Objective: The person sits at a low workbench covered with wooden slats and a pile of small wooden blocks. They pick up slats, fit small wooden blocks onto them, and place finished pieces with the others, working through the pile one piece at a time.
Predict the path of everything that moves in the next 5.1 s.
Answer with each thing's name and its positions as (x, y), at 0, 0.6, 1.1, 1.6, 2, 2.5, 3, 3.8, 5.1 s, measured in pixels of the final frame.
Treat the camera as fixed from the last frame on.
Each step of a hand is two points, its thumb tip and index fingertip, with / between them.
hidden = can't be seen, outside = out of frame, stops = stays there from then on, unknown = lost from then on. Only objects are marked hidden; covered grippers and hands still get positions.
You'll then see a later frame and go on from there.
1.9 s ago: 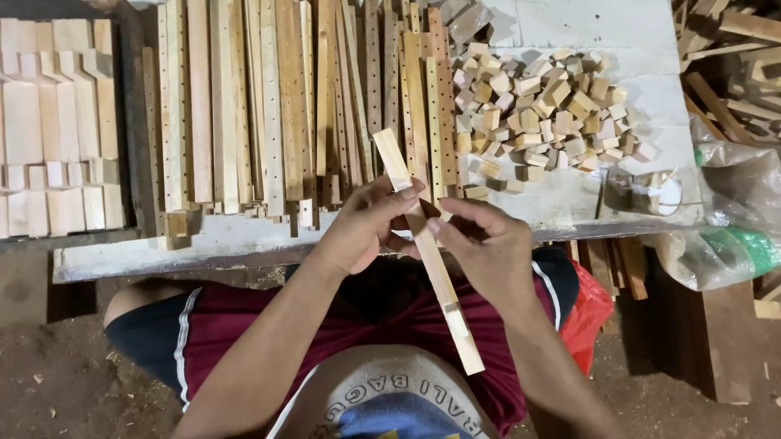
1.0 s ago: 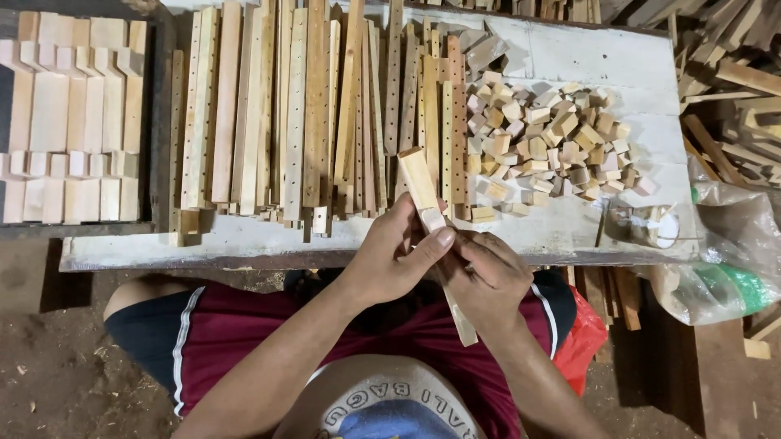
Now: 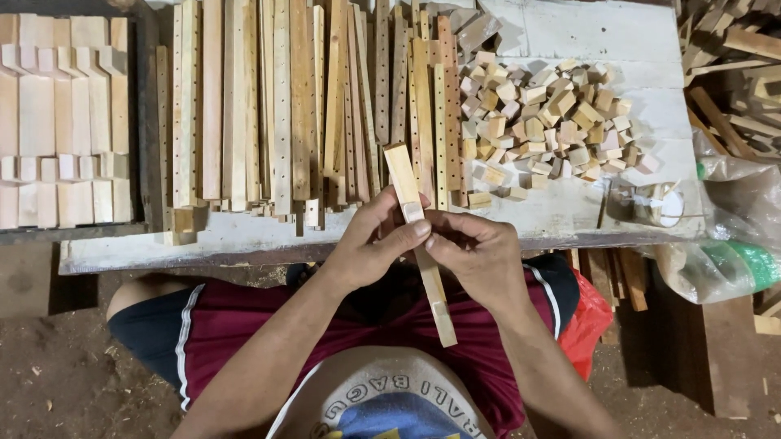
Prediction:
pale wooden slat with two blocks attached: (421, 246) (344, 203) outside outside outside outside (31, 134) (34, 131) hidden
left hand: (429, 225)/(432, 204) (350, 219)/(333, 212) outside outside outside outside outside/(1, 116) outside/(0, 107) (261, 148)/(248, 128)
right hand: (424, 239)/(424, 219) (348, 234)/(350, 242) (142, 250)/(150, 224) (100, 246)/(128, 232) (91, 245)/(122, 237) (59, 198)/(67, 173) outside/(15, 153) (127, 140)/(94, 130) (316, 171)/(290, 132)

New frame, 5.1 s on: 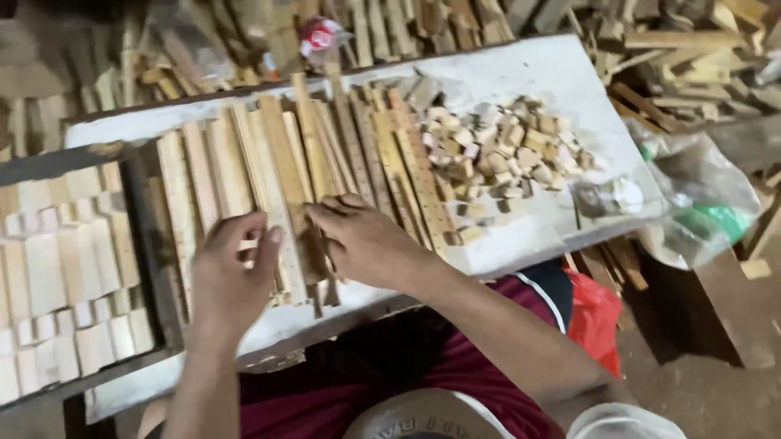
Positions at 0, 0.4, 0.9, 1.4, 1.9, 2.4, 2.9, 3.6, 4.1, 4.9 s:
peach wooden slat with drilled holes: hidden hidden (417, 183) (417, 183) (399, 179) (407, 192) stops
small pale wooden block: hidden hidden hidden hidden hidden hidden hidden hidden (505, 223) (537, 243)
thin glue applicator stick: (576, 210) (576, 210) (576, 210) (576, 210) (576, 210) (576, 210) (576, 210) (576, 210) (576, 210) (598, 213)
left hand: (280, 233)/(266, 217) (415, 206)/(408, 216) (327, 276)/(309, 267) (320, 267)/(328, 270) (369, 260)/(368, 254) (425, 224)/(428, 221) (499, 198)/(483, 187) (499, 172)/(486, 174) (500, 222)/(506, 211) (529, 244)/(530, 232)
right hand: (334, 243)/(304, 214) (414, 239)/(398, 219) (332, 234)/(323, 229) (307, 230)/(326, 249) (397, 240)/(404, 237) (444, 227)/(439, 204) (552, 181)/(541, 183) (515, 250)/(523, 236) (542, 254)/(550, 236) (595, 227)/(594, 226)

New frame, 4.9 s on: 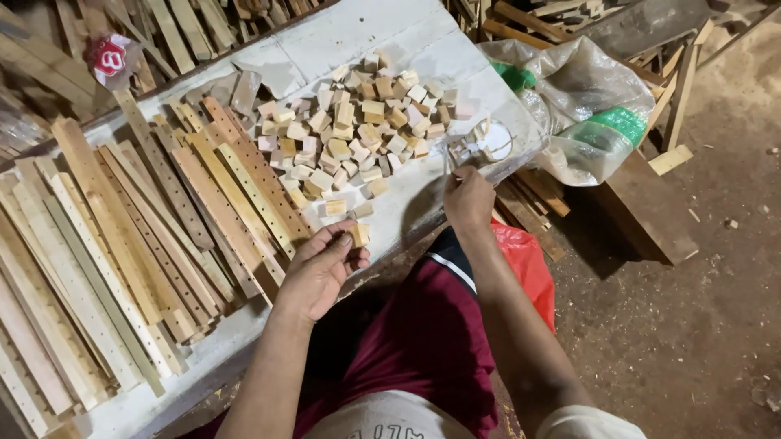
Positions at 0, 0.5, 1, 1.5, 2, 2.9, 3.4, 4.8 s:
small pale wooden block: (360, 234) (358, 236) (354, 236) (356, 236) (357, 238) (362, 242) (360, 241) (329, 261)
thin glue applicator stick: (449, 165) (452, 167) (454, 169) (451, 174) (453, 167) (477, 173) (466, 176) (371, 261)
left hand: (347, 240)/(354, 224) (346, 241)/(352, 225) (343, 241)/(349, 225) (344, 242)/(352, 225) (347, 243)/(355, 227) (354, 247)/(362, 231) (351, 247)/(358, 231) (318, 262)/(334, 240)
right hand: (446, 182)/(448, 180) (446, 178)/(445, 173) (447, 176)/(447, 171) (450, 183)/(447, 177) (453, 182)/(453, 176) (481, 185)/(479, 181) (474, 191)/(473, 189) (382, 266)/(383, 263)

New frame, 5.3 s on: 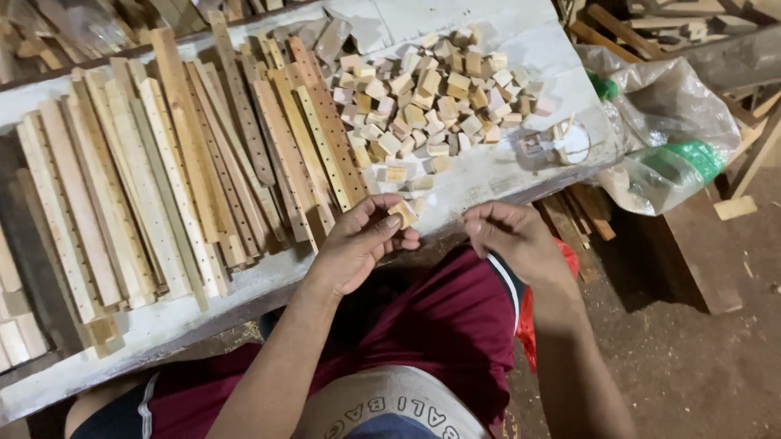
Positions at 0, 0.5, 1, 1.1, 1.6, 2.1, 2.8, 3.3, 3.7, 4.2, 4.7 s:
small tan wooden block: hidden (423, 207) (423, 207) (423, 207) (407, 199) (413, 208) (417, 213) (423, 211) (427, 211) (409, 210) (343, 203)
small pale wooden block: (403, 215) (466, 200) (459, 202) stops
thin glue applicator stick: (461, 219) (515, 185) (493, 187) (489, 189) (461, 207) (437, 226) (441, 224) (460, 229) (544, 163) (533, 167) (522, 171)
left hand: (394, 221)/(402, 202) (462, 216)/(460, 202) (450, 224)/(433, 216) (431, 226)/(413, 208) (410, 208)/(410, 210) (401, 213)/(413, 223) (405, 221)/(415, 231) (410, 218)/(421, 226) (416, 218)/(426, 228) (397, 215)/(410, 226) (304, 242)/(325, 244)
right hand: (469, 222)/(461, 224) (519, 209)/(510, 208) (500, 209)/(494, 207) (495, 210)/(491, 207) (473, 224)/(468, 223) (451, 238)/(447, 236) (454, 239)/(456, 230) (468, 241)/(464, 233) (544, 174)/(549, 171) (420, 212)/(409, 196) (358, 204)/(352, 215)

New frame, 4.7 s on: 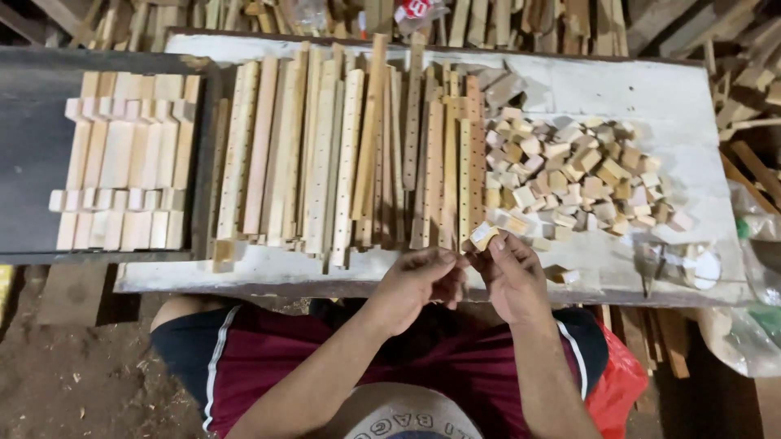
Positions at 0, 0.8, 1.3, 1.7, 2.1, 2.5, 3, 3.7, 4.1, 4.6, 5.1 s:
peach wooden slat with drilled holes: (433, 185) (433, 185) (433, 185) (433, 185) (432, 195) (435, 198) (436, 201) (448, 220) (430, 223) (425, 246) (422, 248)
small tan wooden block: (483, 235) (405, 191) (452, 192) (479, 198) (481, 200) (482, 202) (489, 205) (462, 182) (448, 194) (452, 206) (429, 218)
left hand: (454, 257)/(468, 266) (370, 208)/(340, 195) (413, 206)/(393, 192) (421, 237)/(418, 209) (427, 235)/(421, 221) (433, 237)/(425, 223) (435, 247)/(429, 227) (453, 275)/(451, 260) (429, 218)/(419, 215) (408, 222)/(404, 196) (406, 228)/(413, 205)
right hand: (499, 243)/(487, 249) (412, 194)/(408, 196) (469, 199)/(463, 200) (489, 203)/(482, 205) (491, 203)/(486, 205) (492, 204)/(485, 209) (498, 209)/(492, 213) (468, 185)/(470, 185) (448, 198)/(458, 193) (458, 213)/(463, 202) (431, 227)/(442, 210)

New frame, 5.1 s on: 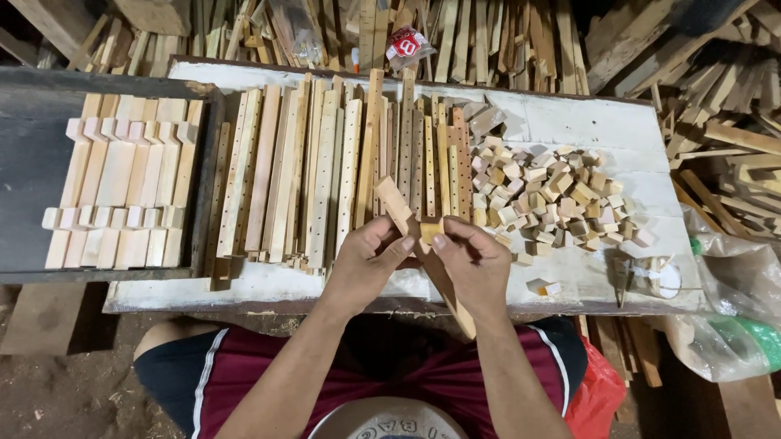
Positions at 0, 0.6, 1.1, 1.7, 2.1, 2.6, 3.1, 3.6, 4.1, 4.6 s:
peach wooden slat with drilled holes: (427, 257) (429, 244) (427, 246) (427, 245) (424, 233) (417, 244) (417, 243) (419, 250) (425, 241) (418, 247)
small tan wooden block: (431, 230) (415, 239) (420, 242) (419, 240) (422, 233) (410, 235) (408, 234) (412, 239) (421, 237) (409, 237)
left hand: (414, 238)/(418, 218) (432, 254)/(425, 226) (438, 254)/(418, 218) (436, 253)/(419, 223) (437, 257)/(415, 216) (432, 245)/(420, 214) (431, 245)/(421, 217) (430, 247)/(418, 219) (431, 260)/(411, 222) (427, 248)/(419, 217)
right hand: (433, 239)/(443, 223) (422, 248)/(433, 237) (425, 249)/(431, 242) (422, 249)/(429, 242) (422, 247)/(433, 232) (415, 247)/(423, 250) (415, 245)/(423, 243) (416, 249)/(421, 252) (417, 249)/(427, 245) (414, 247)/(418, 252)

